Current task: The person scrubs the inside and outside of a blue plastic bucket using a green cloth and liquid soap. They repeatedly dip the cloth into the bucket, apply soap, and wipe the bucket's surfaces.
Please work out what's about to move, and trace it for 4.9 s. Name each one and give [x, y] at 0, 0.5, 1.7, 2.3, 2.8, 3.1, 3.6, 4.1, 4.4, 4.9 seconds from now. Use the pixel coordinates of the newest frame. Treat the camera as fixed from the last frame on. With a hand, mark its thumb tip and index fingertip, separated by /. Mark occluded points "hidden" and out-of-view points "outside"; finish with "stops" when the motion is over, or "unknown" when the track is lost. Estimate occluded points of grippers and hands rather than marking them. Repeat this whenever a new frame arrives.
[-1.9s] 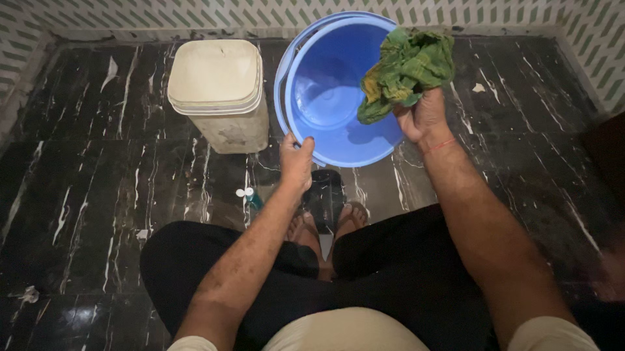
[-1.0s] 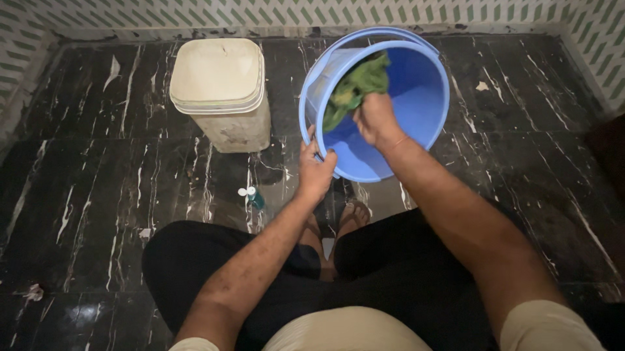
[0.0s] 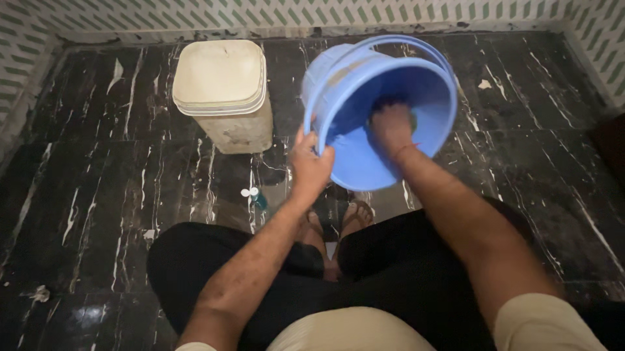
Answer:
blue plastic bucket: [379, 113] [410, 126] [397, 116] [420, 124] [397, 112] [409, 129] [407, 132] [378, 113] [384, 115] [385, 113]
green cloth: [391, 113] hidden [366, 98] [379, 100] [388, 101] [354, 142] [391, 99] [359, 143] [344, 149] [388, 80]
left hand: [327, 145]/[327, 142] [343, 161]/[347, 145] [335, 152]/[335, 150] [347, 158]/[350, 151] [334, 146]/[338, 131] [343, 157]/[347, 144] [342, 153]/[343, 151] [320, 143]/[321, 131] [327, 144]/[322, 146] [333, 142]/[328, 148]
right hand: [372, 124]/[380, 124] [399, 79]/[396, 73] [377, 80]/[370, 78] [361, 93]/[362, 86] [387, 119]/[387, 121] [359, 131]/[357, 127] [406, 77]/[399, 77] [364, 147]/[366, 139] [346, 141]/[338, 132] [403, 75]/[394, 65]

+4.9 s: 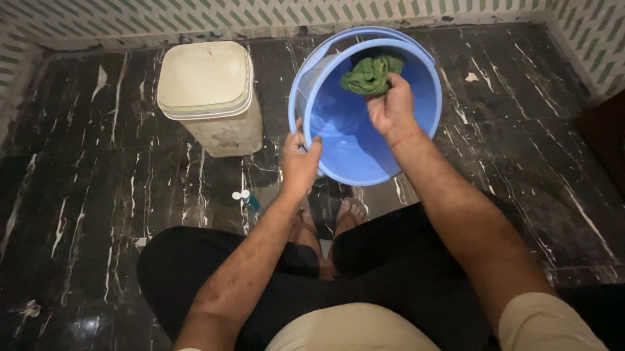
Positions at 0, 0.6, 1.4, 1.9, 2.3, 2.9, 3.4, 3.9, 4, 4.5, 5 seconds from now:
blue plastic bucket: [368, 108] [359, 106] [369, 118] [355, 119] [371, 120] [357, 117] [346, 131] [355, 121] [350, 119] [367, 130] [346, 133]
green cloth: [370, 75] [342, 153] [343, 105] [369, 84] [325, 118] [360, 94] [370, 111] [339, 96] [361, 86] [324, 148] [352, 104]
left hand: [318, 139]/[314, 146] [308, 141]/[307, 132] [319, 148]/[318, 146] [309, 147]/[310, 140] [322, 153]/[324, 144] [306, 139]/[305, 122] [309, 143]/[304, 134] [302, 138]/[298, 129] [297, 136]/[293, 122] [310, 145]/[307, 126] [306, 141]/[302, 132]
right hand: [385, 69]/[375, 60] [356, 155]/[351, 148] [355, 92]/[346, 88] [386, 81]/[380, 72] [335, 121]/[324, 110] [361, 110]/[358, 97] [353, 130]/[358, 128] [351, 86]/[340, 84] [375, 81]/[365, 73] [322, 141]/[314, 133] [352, 119]/[353, 117]

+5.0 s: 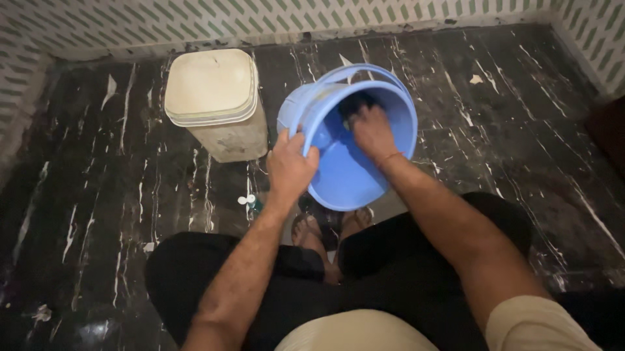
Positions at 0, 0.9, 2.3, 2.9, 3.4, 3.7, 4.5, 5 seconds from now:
green cloth: [355, 109] [362, 96] [330, 185] [340, 111] [353, 130] [350, 151] [353, 101] [354, 146]
left hand: [310, 146]/[306, 137] [301, 143]/[295, 138] [319, 151]/[314, 148] [314, 142]/[307, 148] [297, 129]/[295, 133] [302, 134]/[296, 144] [314, 142]/[310, 148] [300, 133]/[297, 143]
right hand: [355, 124]/[356, 122] [376, 85]/[364, 81] [317, 167]/[308, 165] [347, 114]/[343, 103] [357, 133]/[358, 131] [350, 161]/[349, 155] [361, 107]/[357, 99] [357, 149]/[358, 145]

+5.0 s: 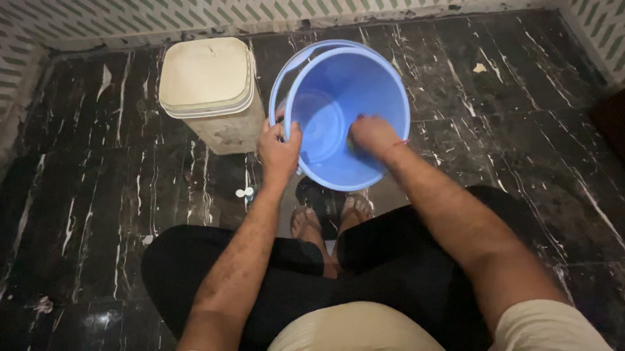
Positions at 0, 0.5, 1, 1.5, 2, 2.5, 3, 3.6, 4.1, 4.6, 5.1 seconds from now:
blue plastic bucket: [344, 117] [359, 121] [350, 103] [352, 100] [349, 104] [346, 102] [322, 82] [330, 113] [323, 134] [343, 135] [335, 114]
green cloth: [353, 137] [346, 137] [350, 69] [365, 59] [327, 153] [354, 124] [323, 127] [334, 126] [327, 111] [341, 81] [365, 63]
left hand: [295, 124]/[292, 134] [310, 134]/[306, 137] [296, 126]/[296, 123] [301, 127]/[300, 127] [296, 125]/[296, 124] [295, 123]/[294, 122] [268, 115]/[278, 134] [290, 126]/[281, 132] [321, 151]/[306, 141] [313, 132]/[303, 135] [315, 133]/[306, 131]
right hand: [355, 141]/[357, 136] [350, 145]/[351, 135] [355, 70]/[346, 61] [368, 67]/[365, 54] [345, 156]/[329, 152] [358, 128]/[362, 124] [334, 145]/[330, 127] [353, 138]/[335, 124] [346, 131]/[340, 116] [348, 107]/[351, 83] [369, 91]/[370, 69]

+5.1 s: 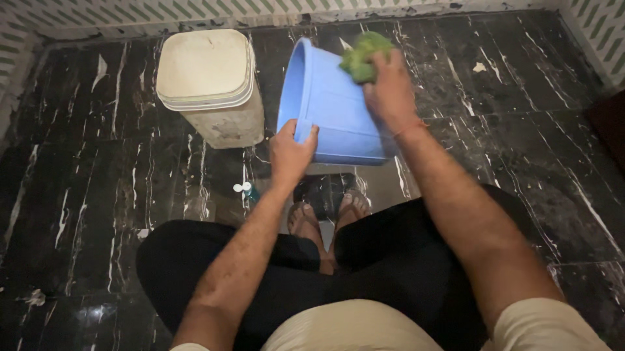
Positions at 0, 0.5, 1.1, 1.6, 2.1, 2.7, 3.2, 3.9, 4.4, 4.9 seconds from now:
blue plastic bucket: [335, 107] [296, 93] [315, 125] [315, 121] stops
green cloth: [365, 57] [376, 64] [339, 130] [328, 135] [308, 135] [307, 124] [316, 140] [302, 102] [295, 90] [309, 87]
small teal soap bottle with white cap: [251, 192] [251, 192] [251, 192] [251, 192] [251, 192] [251, 192] [250, 179] [255, 120] [259, 103] [286, 78]
left hand: [314, 127]/[305, 124] [325, 150]/[322, 138] [324, 170]/[324, 167] [309, 159]/[312, 153] [277, 167]/[264, 134] [255, 189]/[238, 179] [256, 191]/[244, 184] [255, 139]/[241, 137] [259, 127]/[242, 115] [294, 90]/[271, 69]
right hand: [369, 85]/[370, 63] [381, 72]/[373, 60] [348, 137]/[349, 135] [336, 136]/[337, 136] [320, 130]/[309, 131] [318, 119]/[306, 119] [324, 134]/[318, 135] [310, 98]/[303, 93] [307, 87]/[298, 78] [316, 85]/[306, 76]

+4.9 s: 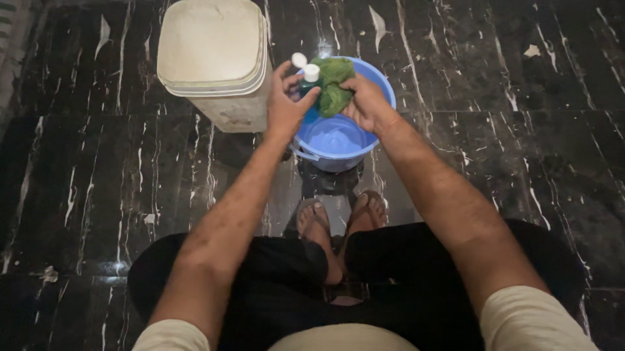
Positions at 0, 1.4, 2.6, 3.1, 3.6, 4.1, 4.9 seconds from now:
blue plastic bucket: [340, 114] [340, 114] [340, 114] [340, 114] [340, 114] [357, 126] [364, 134]
green cloth: [334, 84] [346, 97] [306, 116] [315, 101] [321, 143] [326, 102] [339, 170]
small teal soap bottle with white cap: [309, 90] [296, 82] [258, 172] [263, 175] stops
left hand: [317, 91]/[290, 63] [303, 87]/[288, 69] [265, 174]/[253, 167] [267, 194]/[257, 184] [286, 120]/[292, 132] [317, 153]/[315, 138] [305, 152]/[305, 123]
right hand: [343, 83]/[331, 70] [360, 95]/[353, 86] [310, 112]/[308, 113] [318, 95]/[315, 95] [318, 141]/[323, 140] [334, 96]/[328, 91] [350, 176]/[340, 170]

